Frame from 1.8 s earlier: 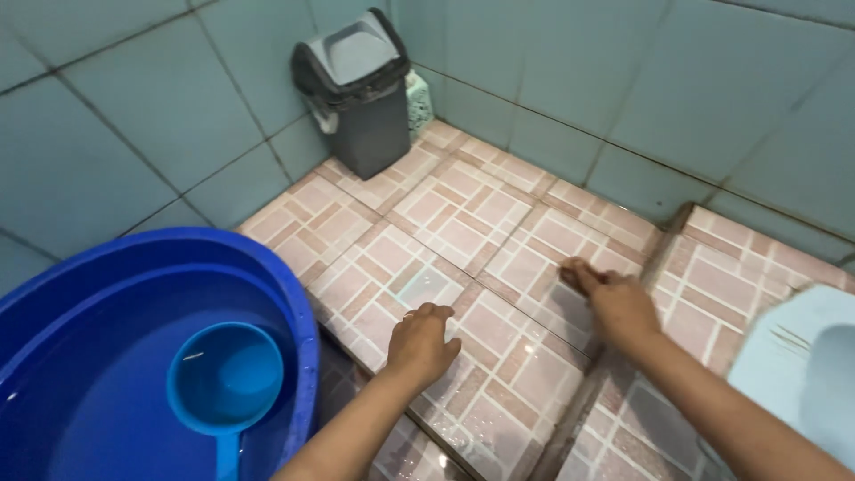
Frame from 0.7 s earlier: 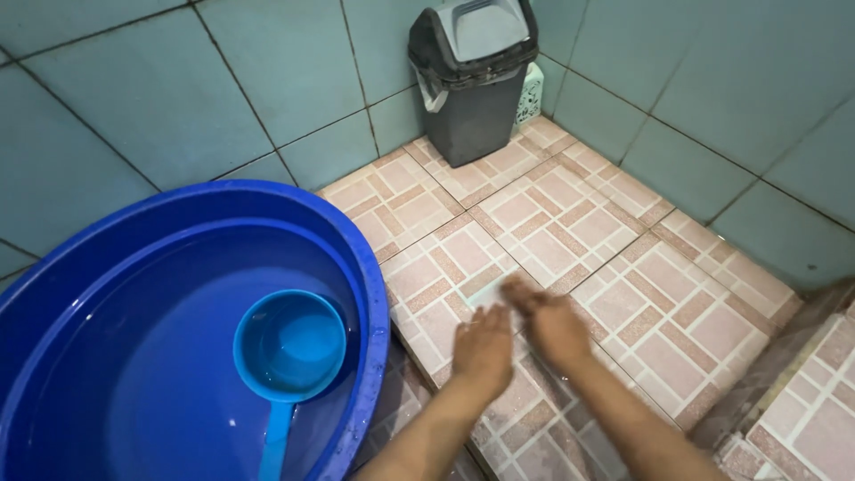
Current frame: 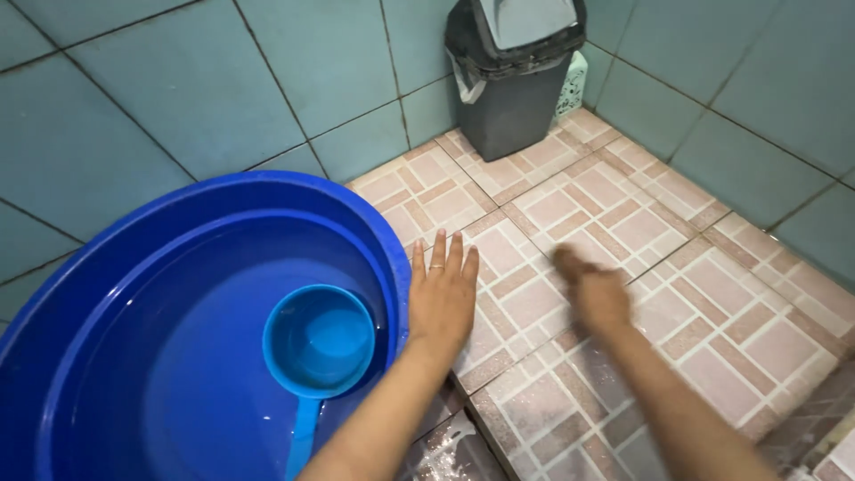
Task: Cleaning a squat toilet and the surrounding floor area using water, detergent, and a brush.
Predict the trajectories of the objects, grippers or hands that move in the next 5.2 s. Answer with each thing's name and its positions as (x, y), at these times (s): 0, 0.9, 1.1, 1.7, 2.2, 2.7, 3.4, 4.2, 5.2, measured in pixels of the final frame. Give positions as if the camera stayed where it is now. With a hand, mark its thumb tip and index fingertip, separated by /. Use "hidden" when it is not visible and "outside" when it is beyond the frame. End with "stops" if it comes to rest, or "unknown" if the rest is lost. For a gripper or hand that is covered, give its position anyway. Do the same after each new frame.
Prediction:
brown scrub brush: (566, 263) (574, 253) (449, 289) (549, 256) (570, 244) (453, 278) (501, 223) (439, 221) (448, 319)
left hand: (464, 280)/(470, 245) (412, 268)/(389, 225) (415, 264)/(391, 227) (413, 260)/(401, 229) (412, 252)/(407, 239) (413, 254)/(405, 238) (407, 259)/(402, 247) (408, 260)/(404, 249) (400, 264)/(396, 254)
right hand: (568, 278)/(565, 267) (578, 276)/(584, 267) (452, 304)/(450, 292) (554, 275)/(543, 250) (572, 255)/(565, 241) (454, 291)/(443, 272) (492, 216)/(506, 242) (437, 219)/(442, 224) (475, 334)/(454, 312)

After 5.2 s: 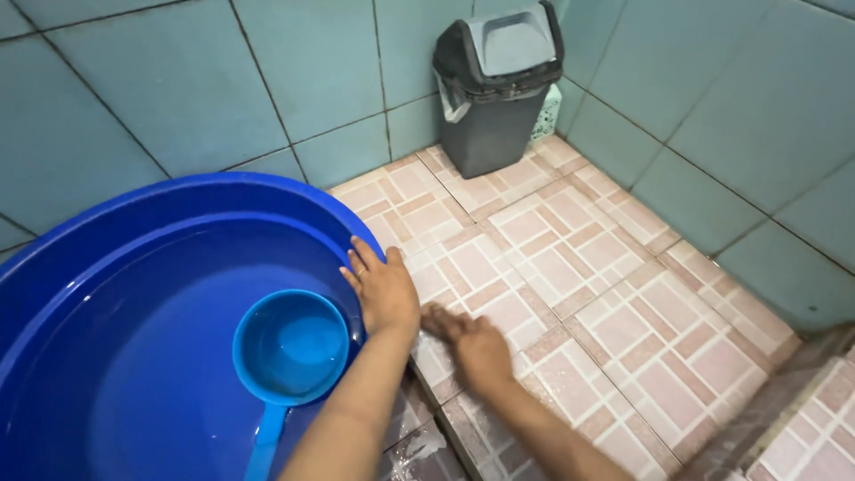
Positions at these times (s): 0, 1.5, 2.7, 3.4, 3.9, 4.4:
brown scrub brush: (436, 322) outside (620, 315) (599, 279) (419, 282) (663, 289)
right hand: (461, 338)/(441, 316) outside (615, 332)/(631, 310) (595, 294)/(610, 296) (428, 296)/(421, 280) (646, 303)/(667, 307)

